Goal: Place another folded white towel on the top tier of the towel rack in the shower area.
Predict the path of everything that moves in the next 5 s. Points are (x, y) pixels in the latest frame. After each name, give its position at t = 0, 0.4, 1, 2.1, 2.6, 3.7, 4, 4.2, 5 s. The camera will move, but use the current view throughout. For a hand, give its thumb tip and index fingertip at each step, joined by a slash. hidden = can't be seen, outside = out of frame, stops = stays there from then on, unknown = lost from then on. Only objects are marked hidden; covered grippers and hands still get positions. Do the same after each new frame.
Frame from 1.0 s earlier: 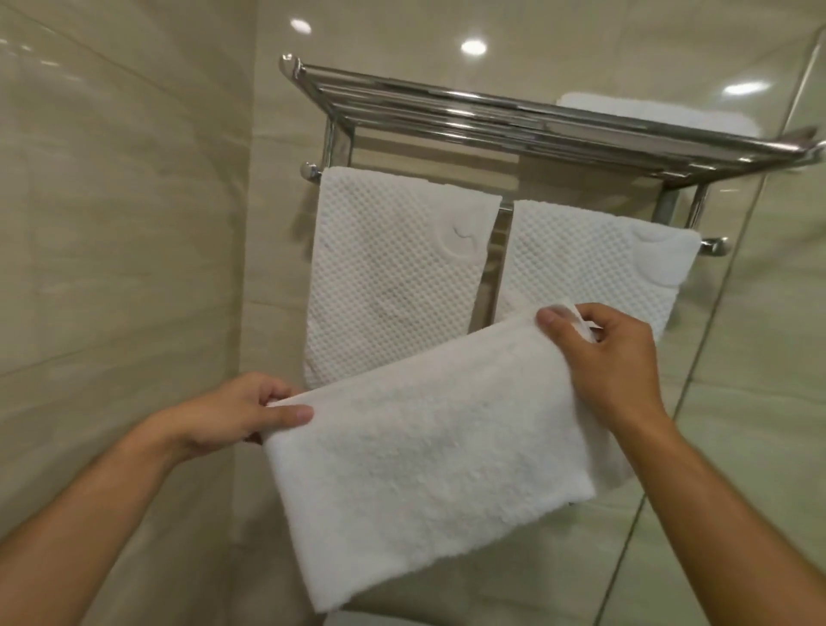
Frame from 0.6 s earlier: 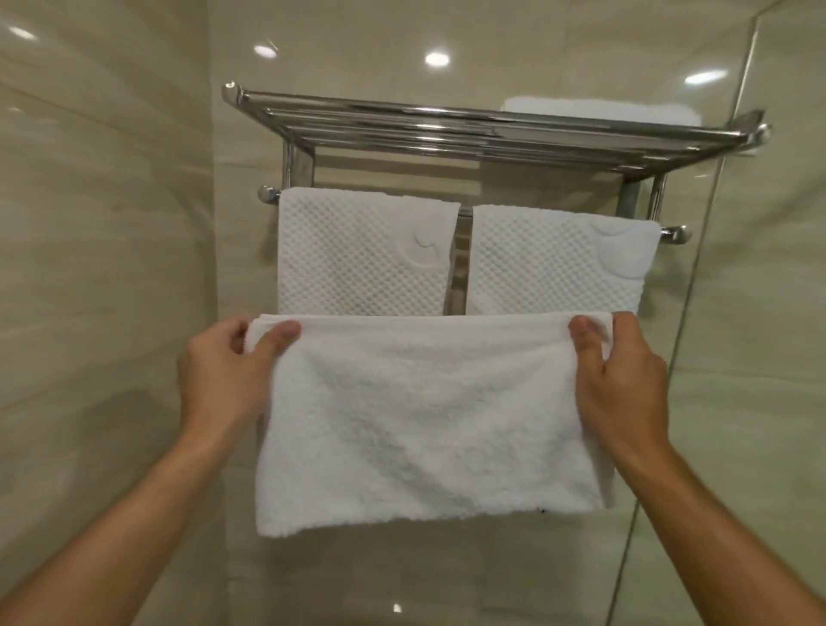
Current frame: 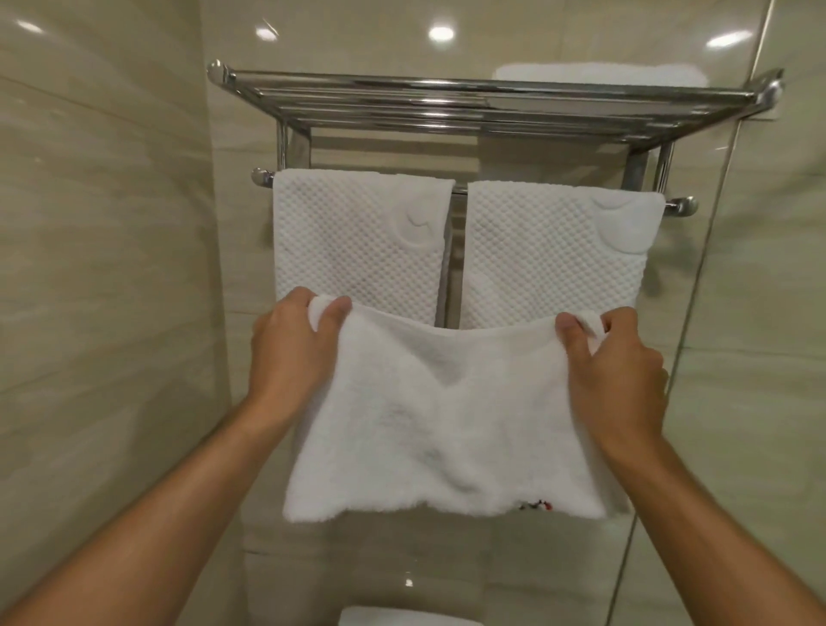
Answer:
white terry hand towel: (449, 416) (448, 450) (451, 442) (454, 451) (464, 366) (520, 366) (499, 336) (464, 313) (363, 220)
left hand: (341, 292)/(321, 320) (340, 329)/(315, 369) (433, 312)/(412, 353) (397, 406)/(395, 423) (409, 510)/(398, 376) (447, 303)/(441, 287) (416, 243)/(401, 223) (348, 251)/(361, 253) (281, 238)/(289, 174)
right hand: (568, 314)/(594, 327) (567, 371)/(586, 388) (490, 324)/(513, 341) (484, 332)/(492, 327) (541, 260)/(542, 266) (595, 272)/(598, 280) (572, 241)/(573, 250) (546, 210)/(564, 221) (459, 178)/(416, 173)

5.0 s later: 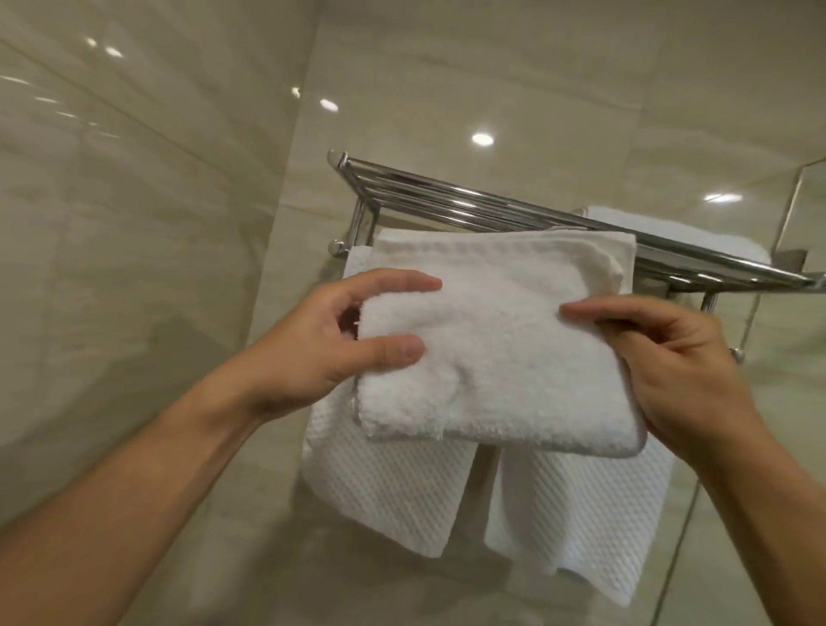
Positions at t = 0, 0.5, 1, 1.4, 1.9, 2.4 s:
white terry hand towel: (501, 346) (500, 303) (511, 221) (491, 152) (469, 182) (470, 178)
left hand: (419, 350)/(437, 288) (424, 398)/(461, 247) (466, 207)/(477, 161) (453, 111)/(465, 96) (428, 158)/(412, 164) (433, 153)/(428, 162)
right hand: (589, 319)/(569, 317) (543, 281)/(576, 212) (573, 213)/(578, 177) (535, 146)/(546, 138) (504, 182)/(520, 188) (521, 181)/(514, 178)

